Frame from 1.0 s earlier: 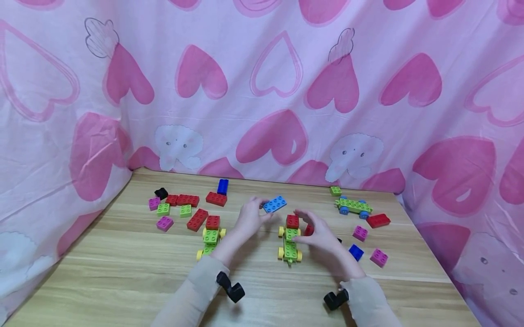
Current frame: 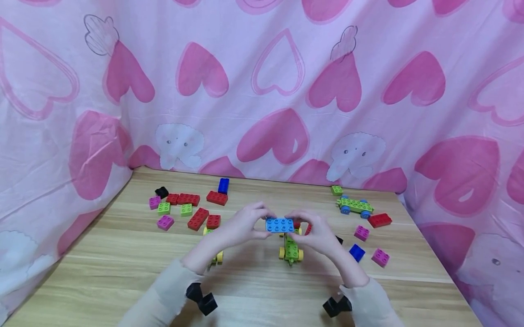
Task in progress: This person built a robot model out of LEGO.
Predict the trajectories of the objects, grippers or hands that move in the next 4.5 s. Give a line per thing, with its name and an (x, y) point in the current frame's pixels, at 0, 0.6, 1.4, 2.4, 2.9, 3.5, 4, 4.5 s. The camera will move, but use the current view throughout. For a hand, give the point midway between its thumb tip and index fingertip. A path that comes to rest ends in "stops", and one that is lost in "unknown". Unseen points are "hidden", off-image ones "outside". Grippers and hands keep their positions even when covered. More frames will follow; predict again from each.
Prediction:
light blue flat LEGO plate: (280, 225) (266, 253) (262, 284) (261, 288) stops
left hand: (276, 229) (261, 256) (255, 290) stops
right hand: (287, 228) (273, 256) (270, 289) (269, 294) (268, 290) (298, 235) (314, 222) (312, 233)

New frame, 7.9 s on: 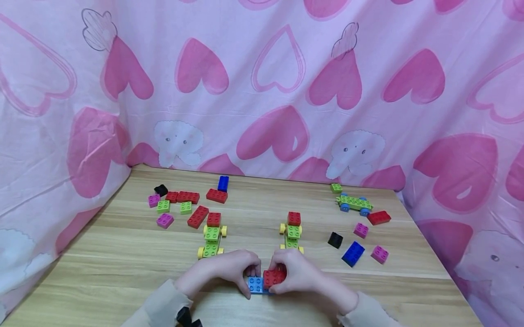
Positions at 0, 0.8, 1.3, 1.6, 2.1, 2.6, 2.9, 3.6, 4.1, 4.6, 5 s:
left hand: (256, 290) (255, 290) (255, 290) (255, 290) (255, 290) (255, 290) (255, 290) (255, 286) (249, 244) (221, 203) (207, 200)

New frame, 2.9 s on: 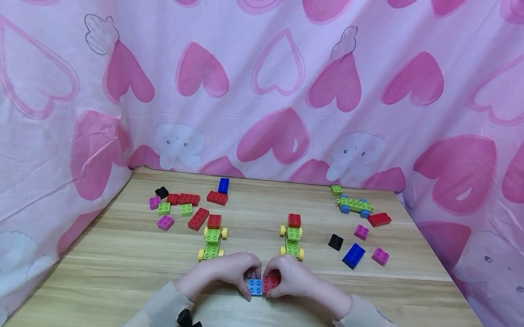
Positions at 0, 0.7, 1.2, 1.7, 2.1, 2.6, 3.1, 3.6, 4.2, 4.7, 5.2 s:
left hand: (256, 292) (255, 288) (249, 245) (222, 205) (208, 202) (200, 210) (201, 215) (202, 218) (201, 218) (203, 218) (201, 211)

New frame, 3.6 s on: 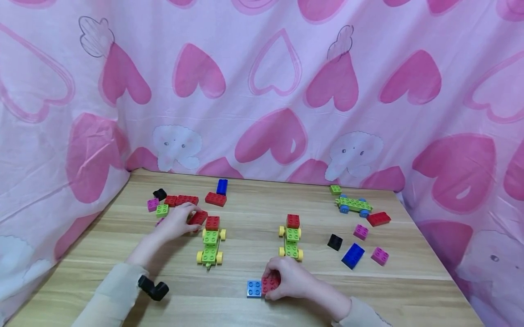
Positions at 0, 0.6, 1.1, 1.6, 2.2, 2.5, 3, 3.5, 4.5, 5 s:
long red LEGO brick: (198, 218) (198, 219) (198, 218) (199, 213) (210, 207) (225, 222) (243, 257) (248, 278) (248, 284) (250, 284)
left hand: (200, 219) (199, 219) (201, 220) (200, 212) (213, 207) (230, 223) (247, 259) (251, 284) (255, 291) (258, 289)

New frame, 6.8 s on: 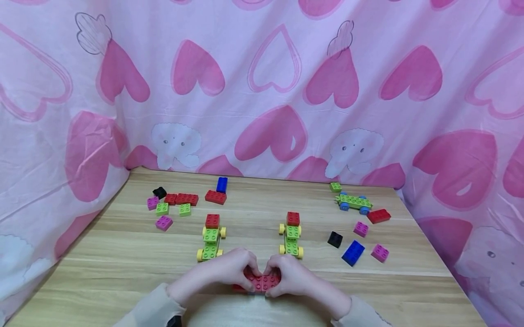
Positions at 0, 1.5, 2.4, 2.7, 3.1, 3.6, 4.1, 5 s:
long red LEGO brick: hidden (272, 283) (267, 283) (264, 282) (263, 275) (260, 253) (257, 230) (254, 215)
long red LEGO brick: (250, 282) (249, 284) (247, 284) (247, 284) (245, 277) (241, 250) (237, 228) (236, 214)
left hand: (257, 288) (257, 288) (242, 292) (242, 291) (242, 284) (240, 254) (236, 231) (216, 217)

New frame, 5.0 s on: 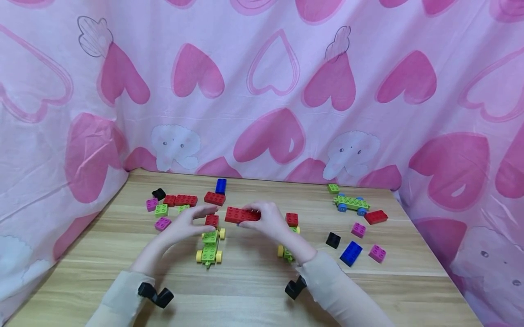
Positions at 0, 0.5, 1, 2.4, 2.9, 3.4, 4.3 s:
green LEGO car with yellow wheels and red top brick: (210, 243) (209, 241) (214, 241) (229, 247) stops
left hand: (216, 218) (213, 222) (219, 221) (236, 230) stops

